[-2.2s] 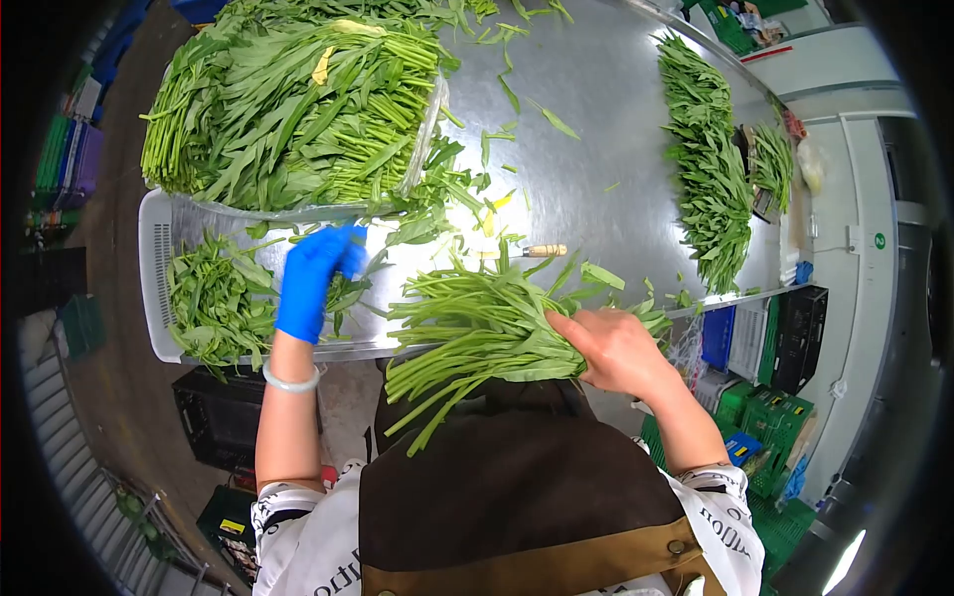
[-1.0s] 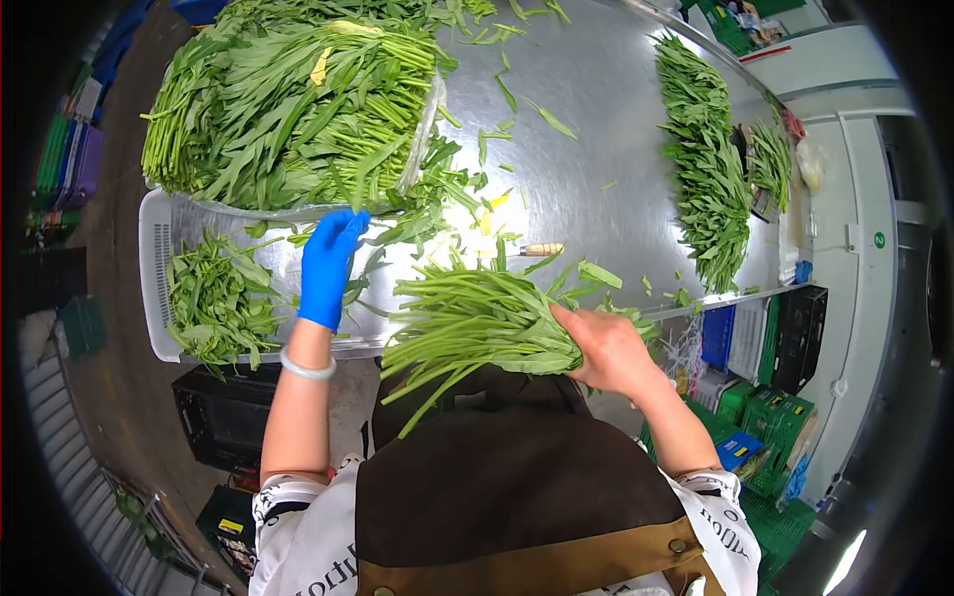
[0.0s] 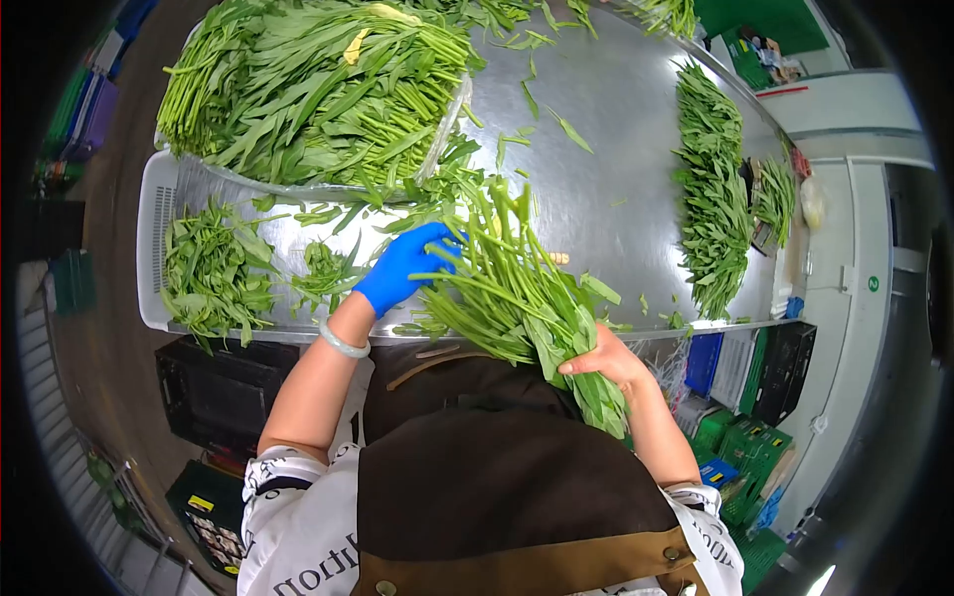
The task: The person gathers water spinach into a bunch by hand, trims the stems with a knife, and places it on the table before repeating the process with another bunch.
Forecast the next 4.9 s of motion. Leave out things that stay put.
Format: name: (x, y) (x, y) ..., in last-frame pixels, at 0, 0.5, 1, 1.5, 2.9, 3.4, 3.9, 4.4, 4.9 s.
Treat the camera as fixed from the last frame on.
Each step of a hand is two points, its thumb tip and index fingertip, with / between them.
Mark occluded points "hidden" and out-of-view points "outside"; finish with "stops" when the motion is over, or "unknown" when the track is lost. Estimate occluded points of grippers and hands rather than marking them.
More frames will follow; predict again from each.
bunch of water spinach: (525, 302) (539, 296) (561, 280) (517, 292) (596, 285) (543, 237) (551, 252) (534, 249) (554, 243)
left hand: (451, 259)/(461, 237) (450, 256)/(451, 260) (434, 272)/(446, 263) (511, 268)/(520, 236) (591, 265)/(622, 232) (522, 303)/(558, 295) (545, 314)/(547, 294) (501, 283)/(514, 294) (509, 283)/(515, 273)
right hand: (562, 376)/(547, 322) (567, 373)/(554, 322) (584, 358)/(580, 303) (518, 377)/(550, 322) (631, 280)/(618, 268) (554, 293)/(523, 291) (537, 338)/(538, 288) (535, 308)/(522, 304) (569, 310)/(569, 290)

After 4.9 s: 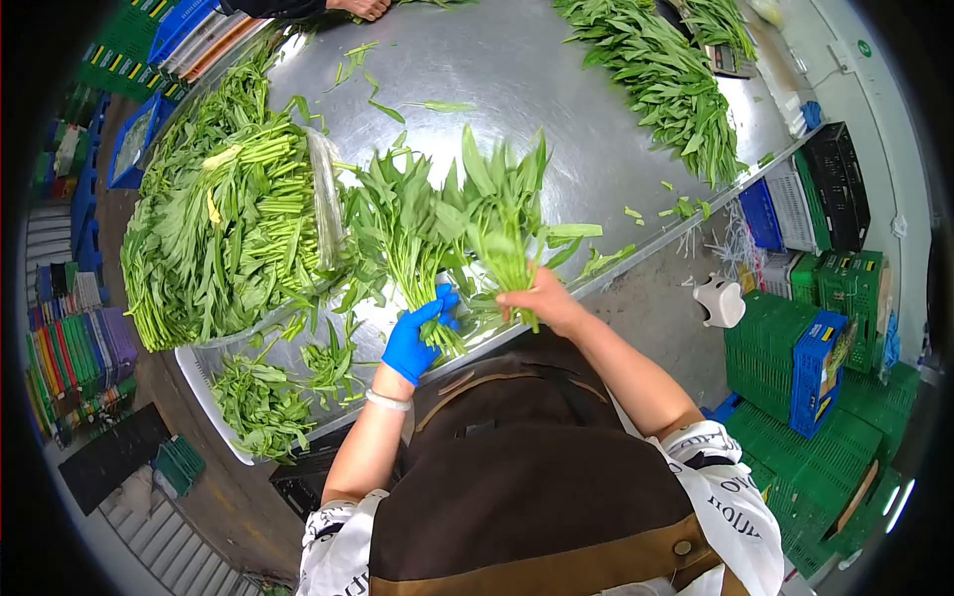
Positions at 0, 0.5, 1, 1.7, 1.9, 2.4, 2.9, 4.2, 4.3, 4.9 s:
bunch of water spinach: (455, 241) (497, 206) (492, 223) (475, 207) (462, 225) (446, 240) (448, 242) (464, 242) stops
left hand: (436, 305)/(445, 288) (462, 303)/(463, 262) (488, 311)/(486, 284) (434, 298)/(437, 258) (453, 288)/(462, 281) (459, 301)/(456, 304) (418, 276)/(412, 267) (443, 301)/(439, 286) (456, 279)/(450, 262) (427, 360)/(437, 364)
right hand: (502, 299)/(496, 277) (520, 256)/(522, 244) (480, 265)/(486, 255) (500, 252)/(505, 240) (462, 287)/(461, 279) (453, 322)/(440, 295) (458, 322)/(446, 299) (468, 328)/(455, 298) (466, 335)/(454, 305) (471, 319)/(460, 297)

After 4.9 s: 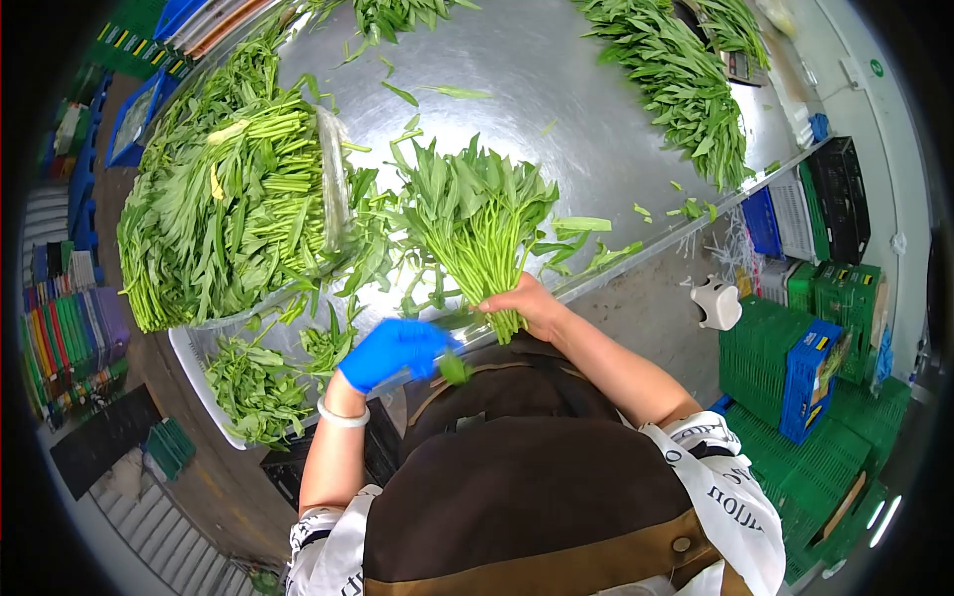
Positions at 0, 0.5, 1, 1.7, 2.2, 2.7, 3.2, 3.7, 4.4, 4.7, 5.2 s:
bunch of water spinach: (477, 231) (465, 241) (454, 241) (465, 244) (476, 214) (484, 207) (450, 232) (452, 226) (453, 215) stops
left hand: (438, 348)/(447, 352) (444, 302)/(449, 326) (450, 303)/(460, 290) (440, 299)/(454, 285) (399, 267)/(403, 240) (399, 262)/(427, 247) (431, 273)/(453, 275) (427, 272)/(444, 275) (386, 261)/(394, 250) (438, 259)/(436, 254) (440, 254)/(425, 248)
right hand: (482, 307)/(471, 284) (476, 324)/(460, 290) (465, 324)/(457, 307) (489, 305)/(482, 288) (502, 280)/(502, 257) (498, 262)/(496, 244) (464, 297)/(459, 272) (452, 275)/(454, 249) (479, 298)/(476, 268) (473, 291)/(476, 267) (468, 297)/(470, 273)

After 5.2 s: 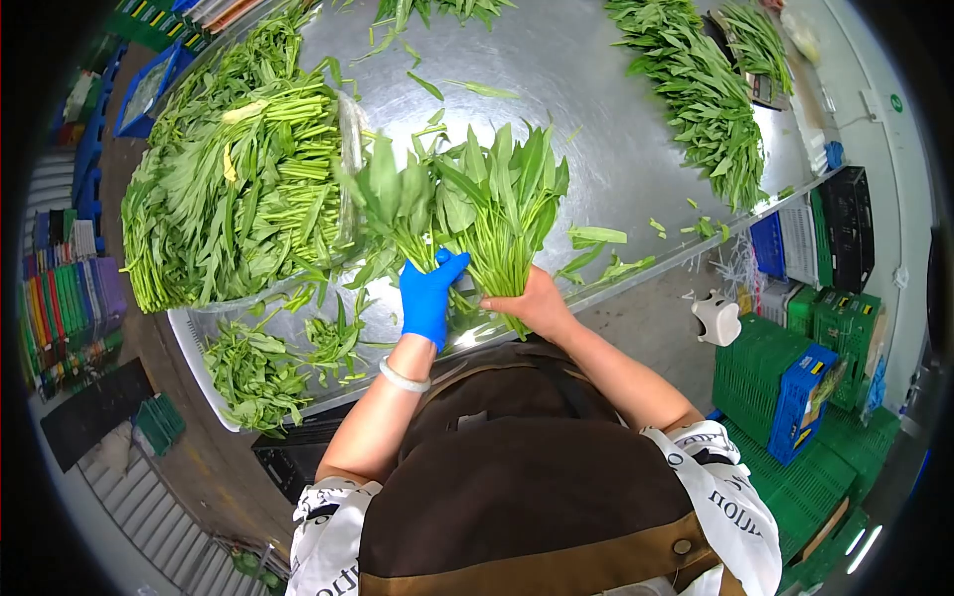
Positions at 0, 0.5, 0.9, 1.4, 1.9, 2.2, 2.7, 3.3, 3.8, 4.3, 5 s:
bunch of water spinach: (474, 221) (473, 216) (489, 212) (479, 231) (470, 231) (479, 233) (481, 232) (485, 237) (489, 223) (477, 204) (483, 198)
left hand: (461, 257)/(447, 250) (419, 248)/(406, 239) (449, 276)/(458, 262) (469, 285)/(480, 274) (460, 284)/(474, 274) (471, 291)/(473, 277) (487, 298)/(484, 271) (453, 289)/(462, 259) (456, 286)/(456, 263) (475, 289)/(468, 264) (477, 287)/(472, 266)
right hand: (486, 303)/(490, 278) (491, 304)/(493, 279) (495, 279)/(489, 257) (523, 278)/(505, 277) (514, 278)/(506, 273) (503, 291)/(499, 275) (482, 285)/(487, 260) (521, 257)/(521, 251) (504, 282)/(513, 266) (478, 260)/(486, 248) (489, 258)/(495, 247)

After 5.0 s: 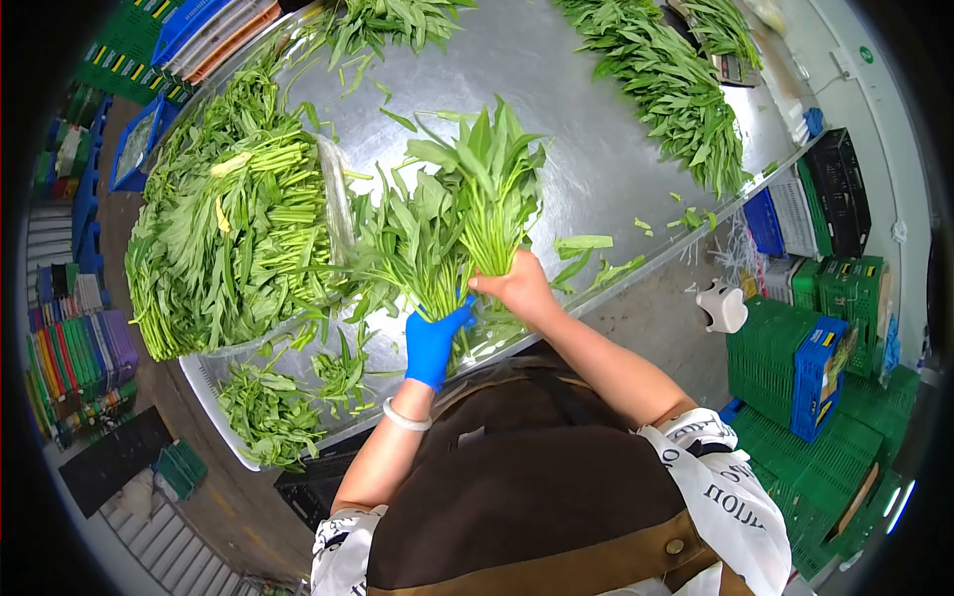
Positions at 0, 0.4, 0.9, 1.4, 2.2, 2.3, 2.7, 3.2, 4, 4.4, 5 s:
bunch of water spinach: (459, 223) (463, 229) (452, 267) (455, 274) (445, 299) (460, 287) (501, 244) (586, 201) (703, 145) (689, 156) (711, 155)
left hand: (465, 309)/(458, 289) (440, 301)/(439, 285) (449, 308)/(465, 308) (457, 340)/(452, 323) (399, 277)/(429, 251) (411, 260)/(438, 235) (409, 203)/(422, 180) (642, 226)/(671, 170) (694, 146)/(695, 93) (567, 212)/(558, 179) (442, 271)/(429, 252)
right hand: (471, 281)/(476, 269) (521, 234)/(526, 227) (472, 321)/(467, 314) (458, 379)/(439, 340) (563, 303)/(548, 286) (590, 286)/(576, 268) (639, 237)/(619, 216) (659, 254)/(639, 248) (760, 133)/(759, 113) (737, 142)/(731, 121) (588, 248)/(578, 230)

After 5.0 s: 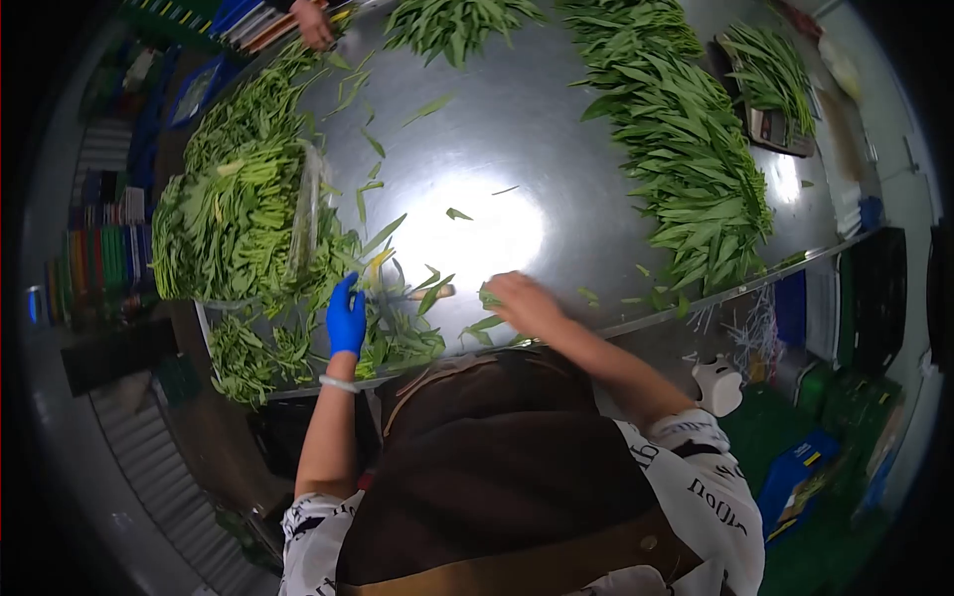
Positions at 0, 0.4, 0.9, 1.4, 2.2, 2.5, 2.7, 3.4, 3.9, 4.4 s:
bunch of water spinach: hidden hidden (221, 202) (221, 202) (214, 179) (212, 176) (214, 172) (190, 195) (168, 267) (244, 299)
small knife with wooden handle: (422, 294) (434, 293) (448, 293) hidden hidden hidden hidden (420, 277) (420, 277) (461, 296)
handful of loose leaf scraps: (331, 268) (326, 272) (262, 352) (209, 373) hidden hidden hidden hidden hidden hidden
left hand: (361, 295)/(354, 276) (383, 248)/(364, 217) (297, 350)/(291, 340) (208, 267)/(212, 262) (210, 186)/(211, 166) (187, 184)/(188, 167) (193, 183)/(192, 158) (173, 199)/(166, 174) (103, 269)/(103, 247) (224, 285)/(236, 263)
right hand: (496, 309)/(489, 289) (467, 314)/(458, 307) (464, 323)/(470, 295) (295, 268)/(286, 240) (221, 187)/(222, 151) (241, 197)/(239, 153) (220, 184)/(228, 152) (232, 211)/(228, 182) (266, 236)/(256, 206) (474, 314)/(487, 296)

